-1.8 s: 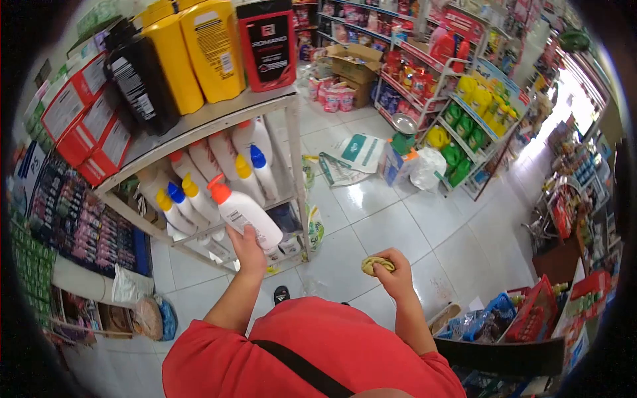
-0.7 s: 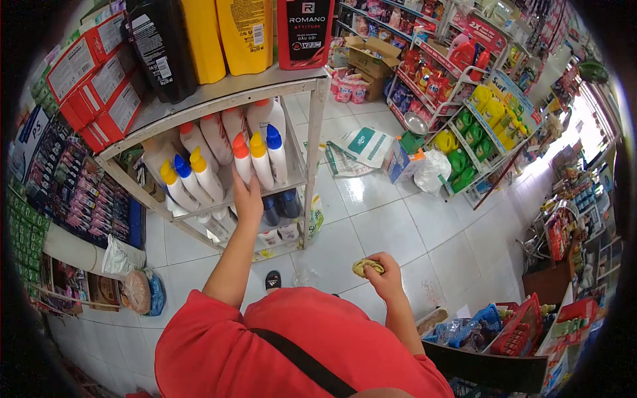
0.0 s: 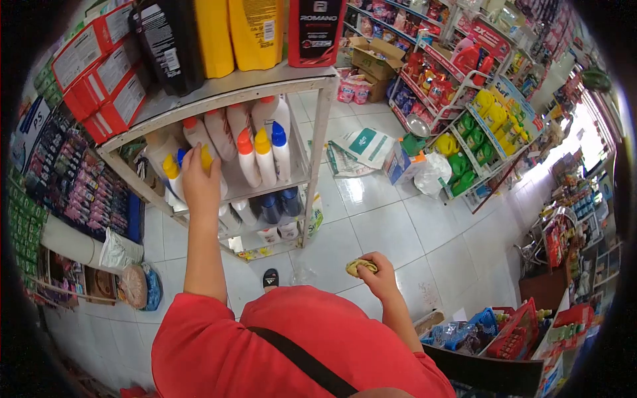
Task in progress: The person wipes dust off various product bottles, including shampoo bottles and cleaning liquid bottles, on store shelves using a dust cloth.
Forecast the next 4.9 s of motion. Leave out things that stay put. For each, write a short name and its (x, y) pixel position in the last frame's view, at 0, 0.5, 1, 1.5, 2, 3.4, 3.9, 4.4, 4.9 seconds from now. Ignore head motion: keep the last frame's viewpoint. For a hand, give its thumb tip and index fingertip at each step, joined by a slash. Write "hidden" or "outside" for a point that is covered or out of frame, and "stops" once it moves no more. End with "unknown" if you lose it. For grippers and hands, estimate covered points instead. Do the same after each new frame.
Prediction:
yellow-green dust cloth: (359, 267) (367, 271) (356, 284) (347, 285) (347, 283) (345, 289) (372, 295) (382, 299) (348, 278)
white bottle with yellow pump: (211, 169) (222, 182) (327, 256) (351, 269) (353, 266) (346, 275) (382, 274) (377, 265) (337, 293)
left hand: (215, 159)/(199, 143) (221, 172)/(213, 163) (326, 254)/(326, 243) (323, 364)/(350, 354) (341, 365)/(349, 356) outside (375, 292)/(386, 279) (385, 261)/(376, 242) (329, 265)/(344, 269)
right hand: (358, 268)/(361, 263) (367, 271)/(370, 266) (356, 287)/(358, 252) (352, 283)/(354, 262) (353, 279)/(356, 261) (350, 287)/(352, 269) (376, 290)/(377, 270) (385, 295)/(381, 276) (349, 283)/(348, 267)

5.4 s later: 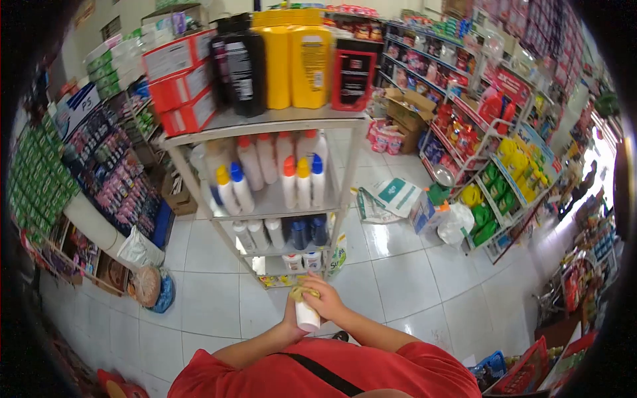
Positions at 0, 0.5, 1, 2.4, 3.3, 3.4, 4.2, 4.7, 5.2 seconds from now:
yellow-green dust cloth: (303, 293) (205, 316) (193, 329) (173, 309) (203, 285) (218, 280) (293, 306) (336, 286) (318, 266)
white bottle with yellow pump: (307, 310) (226, 318) (202, 310) (193, 286) (211, 309) (217, 311) (264, 247) (270, 199) (275, 179)
left hand: (294, 287)/(319, 288) (216, 299)/(235, 296) (199, 297)/(216, 302) (177, 276)/(200, 275) (197, 285)/(225, 288) (207, 290)/(231, 292) (256, 241)/(262, 231) (272, 205)/(261, 186) (280, 194)/(273, 172)
right hand: (304, 296)/(300, 287) (209, 316)/(204, 310) (196, 327)/(192, 320) (180, 317)/(171, 306) (208, 291)/(206, 278) (221, 285)/(222, 271) (298, 310)/(295, 299) (337, 289)/(339, 281) (319, 269)/(321, 262)

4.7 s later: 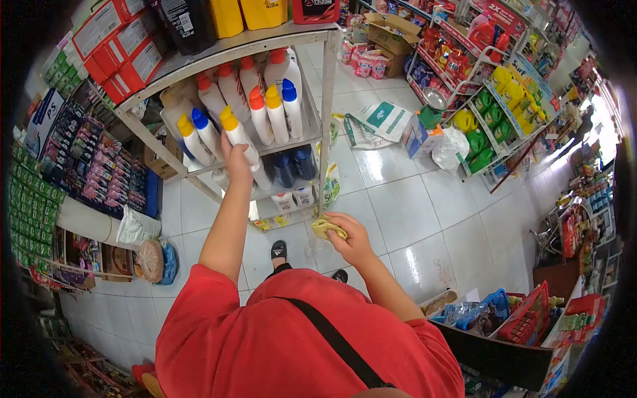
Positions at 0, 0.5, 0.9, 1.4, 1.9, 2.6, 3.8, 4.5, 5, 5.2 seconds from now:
yellow-green dust cloth: (326, 229) (304, 207) (298, 203) (290, 211) (307, 209) (304, 196) (316, 200) (342, 221) (334, 202) (374, 188)
white bottle with yellow pump: (240, 139) (244, 117) stops
white bottle with blue pump: (208, 134) (208, 134) (208, 134) (202, 123) (208, 131) (286, 170) (293, 158) (322, 186) (339, 186) (338, 215)
left hand: (243, 146)/(229, 127) (251, 131)/(241, 109) (234, 150)/(210, 128) (219, 128)/(196, 108) (225, 136)/(208, 116) (281, 169)/(281, 142) (287, 126)/(278, 90) (321, 147)/(329, 135) (333, 178)/(353, 186) (345, 208)/(355, 203)
right hand: (329, 232)/(330, 222) (306, 210)/(307, 201) (298, 207)/(298, 197) (292, 215)/(292, 205) (308, 214)/(309, 203) (300, 212)/(301, 192) (313, 216)/(313, 194) (340, 209)/(341, 194) (331, 215)/(342, 189) (363, 194)/(377, 176)

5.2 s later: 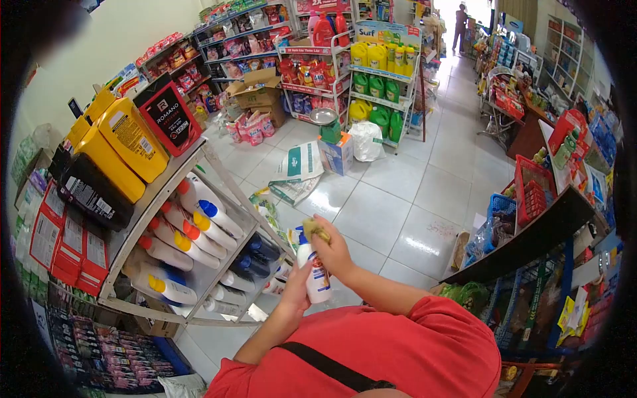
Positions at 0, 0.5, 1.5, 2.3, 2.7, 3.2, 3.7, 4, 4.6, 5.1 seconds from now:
yellow-green dust cloth: (316, 231) (304, 243) (306, 253) (303, 273) (302, 281) (292, 275) stops
white bottle with blue pump: (313, 268) (307, 268) (298, 273) (310, 268) (253, 270) (209, 297) (192, 296) (183, 276) (187, 263) (187, 263)
left hand: (309, 260)/(313, 251) (287, 250)/(308, 246) (286, 257)/(303, 252) (328, 282)/(299, 247) (239, 274)/(237, 251) (209, 296)/(181, 289) (186, 293)/(172, 292) (184, 277)/(166, 276) (184, 286)/(157, 291) (187, 299)/(168, 300)
right hand: (311, 241)/(311, 221) (305, 251)/(303, 229) (305, 263)/(306, 238) (303, 256)/(293, 266) (295, 268)/(294, 286) (290, 260)/(284, 273) (291, 264)/(285, 273) (293, 265)/(286, 273) (297, 263)/(291, 273) (292, 264)/(286, 271)

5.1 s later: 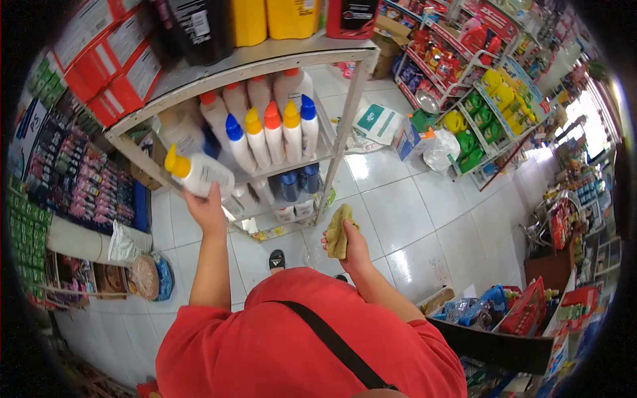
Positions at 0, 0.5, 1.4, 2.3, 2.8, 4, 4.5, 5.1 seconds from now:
yellow-green dust cloth: (338, 232) (344, 237) (459, 238) (359, 256) (392, 224) (437, 242) (395, 264) (378, 214)
white bottle with yellow pump: (201, 173) (342, 197) (404, 258) (369, 188) (376, 210) (420, 249) (373, 235) (353, 256)
left hand: (214, 185)/(191, 173) (314, 207)/(341, 185) (402, 248)/(418, 228) (368, 203)/(373, 181) (384, 209)/(379, 183) (415, 225)/(428, 219) (366, 224)/(383, 222) (368, 273)/(349, 225)
right hand: (347, 221)/(333, 221) (338, 248)/(347, 225) (440, 245)/(464, 227) (364, 264)/(360, 253) (386, 240)/(393, 219) (433, 252)/(441, 233) (399, 272)/(397, 265) (373, 219)/(370, 202)

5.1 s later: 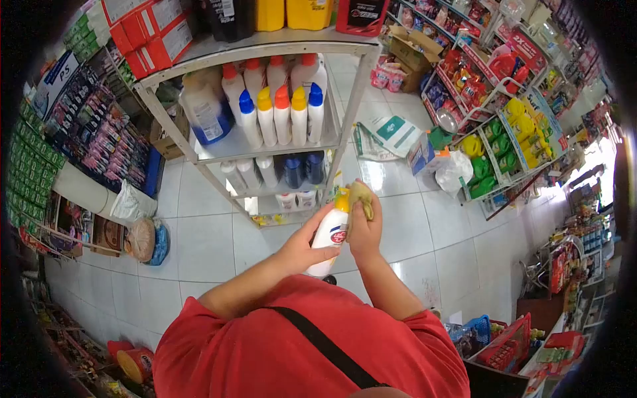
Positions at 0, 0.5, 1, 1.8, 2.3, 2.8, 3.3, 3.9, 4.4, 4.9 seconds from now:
yellow-green dust cloth: (361, 199) (316, 190) (313, 207) (302, 226) (311, 251) (327, 264) (376, 264) (411, 265) (381, 293) (375, 257)
white bottle with yellow pump: (329, 235) (264, 203) (226, 136) (234, 124) stops
dark blue shampoo bottle: (294, 172) (294, 172) (294, 172) (294, 172) (295, 172) (295, 179) (343, 258) (370, 273) (356, 238) (348, 284)
left hand: (340, 253)/(332, 204) (263, 209)/(267, 184) (216, 133)/(219, 119) (258, 188)/(256, 164) (296, 160)/(290, 145) (296, 181)/(292, 168) (359, 257)/(356, 242) (403, 323)/(411, 311) (386, 267)/(375, 237) (371, 305)/(377, 280)
right hand: (356, 203)/(356, 187) (321, 177)/(321, 169) (316, 195)/(321, 189) (300, 218)/(305, 213) (316, 243)/(318, 239) (333, 256)/(334, 251) (383, 260)/(379, 256) (409, 272)/(408, 255) (374, 295)/(392, 283) (373, 267)/(361, 252)

